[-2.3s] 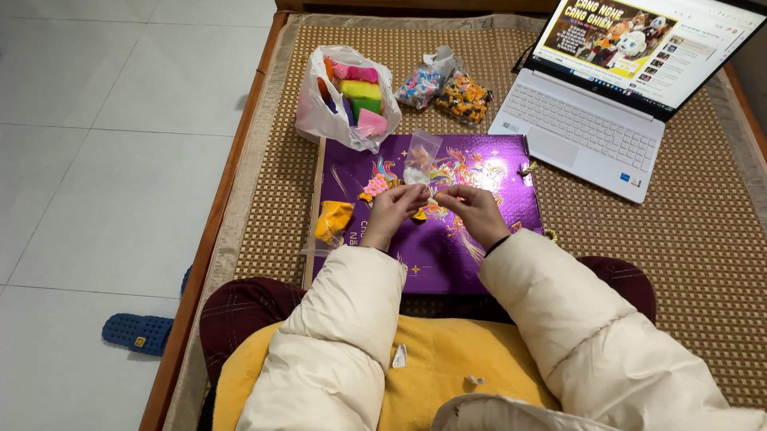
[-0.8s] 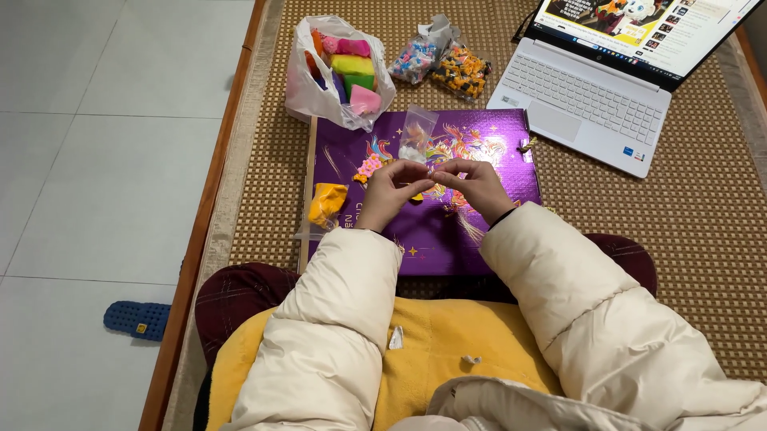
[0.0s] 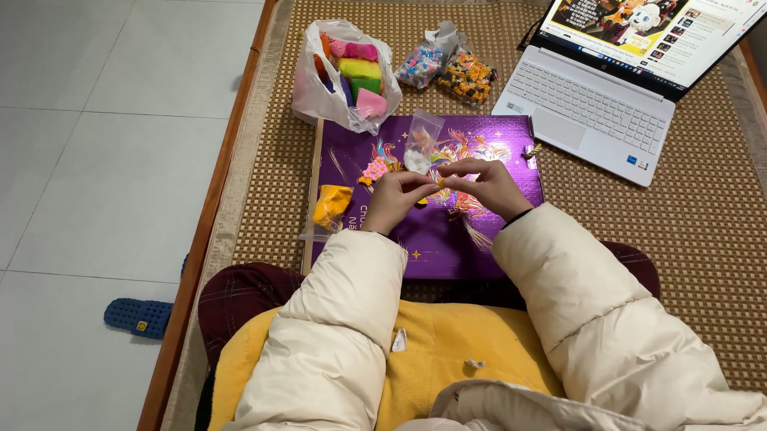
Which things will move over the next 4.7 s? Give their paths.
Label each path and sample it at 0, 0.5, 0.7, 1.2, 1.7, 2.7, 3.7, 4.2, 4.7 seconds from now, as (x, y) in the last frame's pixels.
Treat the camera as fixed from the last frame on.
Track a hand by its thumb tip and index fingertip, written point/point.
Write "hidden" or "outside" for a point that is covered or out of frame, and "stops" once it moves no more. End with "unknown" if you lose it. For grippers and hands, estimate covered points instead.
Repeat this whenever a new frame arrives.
right hand: (444, 184)/(440, 169) (441, 178)/(440, 178) (439, 176)/(438, 178) (445, 178)/(438, 167) (440, 185)/(440, 185) (437, 188)/(430, 180) (438, 166)/(432, 162) (436, 180)/(434, 181) (443, 162)/(436, 168)

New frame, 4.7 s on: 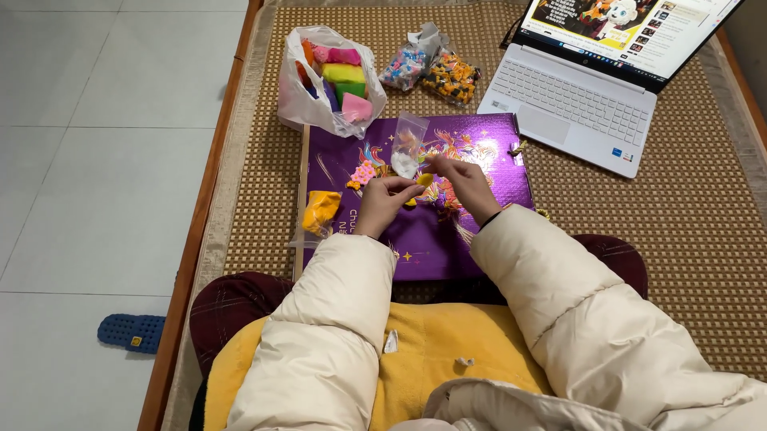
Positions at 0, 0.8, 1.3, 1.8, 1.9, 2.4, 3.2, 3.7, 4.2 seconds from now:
yellow clay flower: (410, 202) (410, 202) (410, 202) (410, 202) (410, 202) (410, 202) (405, 197) (399, 158) (410, 162)
small yellow clay petal: (425, 180) (422, 186) (419, 193) (414, 185) (417, 183) (415, 183) (425, 181) (424, 164) (421, 164)
left hand: (422, 190)/(418, 186) (424, 196)/(420, 191) (419, 203)/(415, 197) (417, 194)/(414, 188) (415, 189)/(413, 186) (412, 186)/(409, 181) (404, 200)/(402, 196) (401, 171)/(396, 161) (409, 174)/(402, 164)
right hand: (429, 162)/(422, 168) (421, 182)/(420, 184) (422, 191)/(421, 189) (414, 183)/(412, 182) (419, 174)/(416, 172) (418, 189)/(418, 186) (429, 183)/(431, 175) (429, 168)/(432, 156) (425, 168)/(427, 154)

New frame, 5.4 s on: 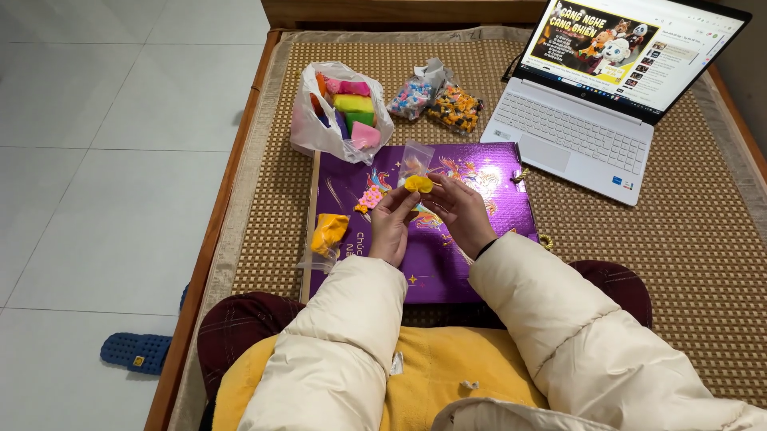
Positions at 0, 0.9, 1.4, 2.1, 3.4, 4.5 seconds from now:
yellow clay flower: (416, 183) (420, 188) (419, 189) (421, 229) (419, 226) hidden
left hand: (417, 195)/(410, 186) (430, 202)/(417, 186) (431, 202)/(418, 187) (419, 239)/(415, 225) (409, 198)/(413, 207) (375, 185)/(419, 169)
right hand: (444, 178)/(431, 175) (449, 175)/(433, 173) (454, 173)/(438, 174) (484, 165)/(468, 168) (414, 214)/(410, 205) (390, 217)/(395, 164)

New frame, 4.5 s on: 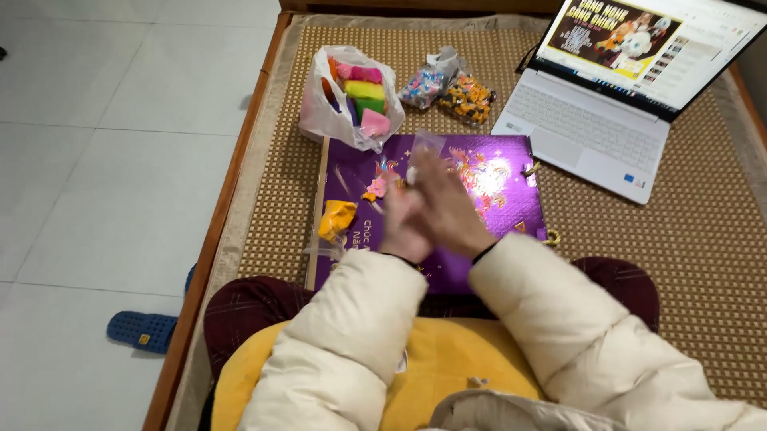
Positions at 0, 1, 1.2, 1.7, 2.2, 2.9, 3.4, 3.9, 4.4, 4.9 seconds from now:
small yellow clay piece: hidden hidden hidden hidden hidden hidden hidden (414, 211) (413, 206) (435, 178)
left hand: (385, 178)/(430, 163) (380, 194)/(409, 164) (374, 241)/(372, 187) (380, 198)/(406, 166) (376, 217)/(388, 169) (404, 211)/(424, 175) (380, 223)/(389, 174) (388, 169)/(424, 157) (379, 162)/(421, 151) (431, 188)/(427, 173)
right hand: (401, 211)/(407, 157) (396, 211)/(401, 161) (396, 218)/(401, 167) (399, 204)/(402, 155) (398, 206)/(394, 158) (411, 197)/(402, 151) (417, 201)/(407, 156) (439, 179)/(430, 159) (412, 210)/(412, 200) (436, 183)/(435, 183)

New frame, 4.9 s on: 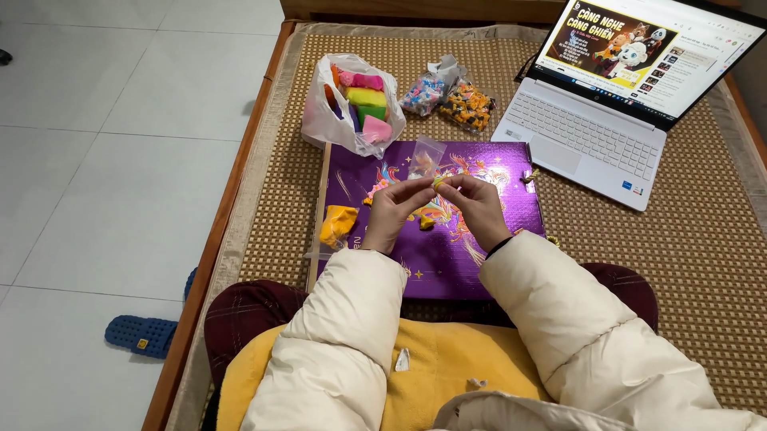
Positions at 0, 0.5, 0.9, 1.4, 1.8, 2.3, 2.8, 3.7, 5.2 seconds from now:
left hand: (434, 193)/(430, 179) (434, 192)/(429, 182) (437, 197)/(431, 182) (441, 203)/(431, 185) (440, 199)/(434, 191) (433, 203)/(431, 196) stops

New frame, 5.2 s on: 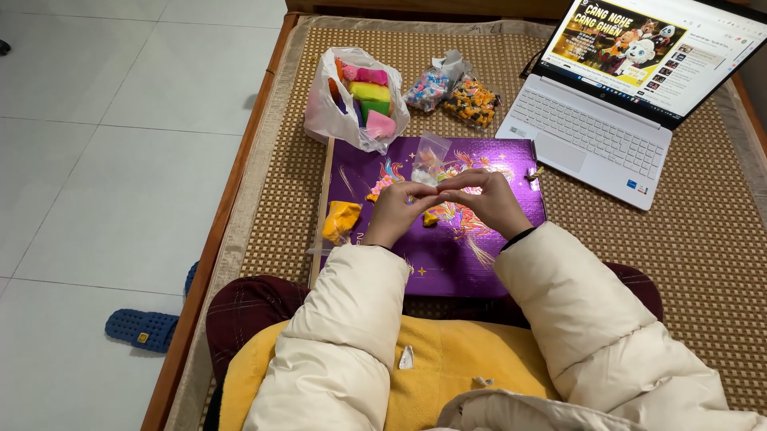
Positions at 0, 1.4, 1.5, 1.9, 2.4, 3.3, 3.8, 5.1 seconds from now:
small yellow clay piece: (437, 192) (440, 188) (441, 187) (437, 191) (435, 194) (439, 190) (438, 191) (455, 179)
left hand: (438, 200)/(438, 193) (438, 190)/(436, 189) (437, 189)/(437, 188) (448, 203)/(433, 169) (448, 207)/(432, 163) (437, 193)/(424, 162) (436, 193)/(423, 164) (426, 223)/(425, 220)
right hand: (442, 196)/(440, 187) (442, 185)/(442, 187) (446, 182)/(443, 183) (445, 185)/(442, 185) (438, 196)/(438, 196) (442, 187)/(439, 190) (439, 204)/(438, 195) (458, 180)/(461, 174)

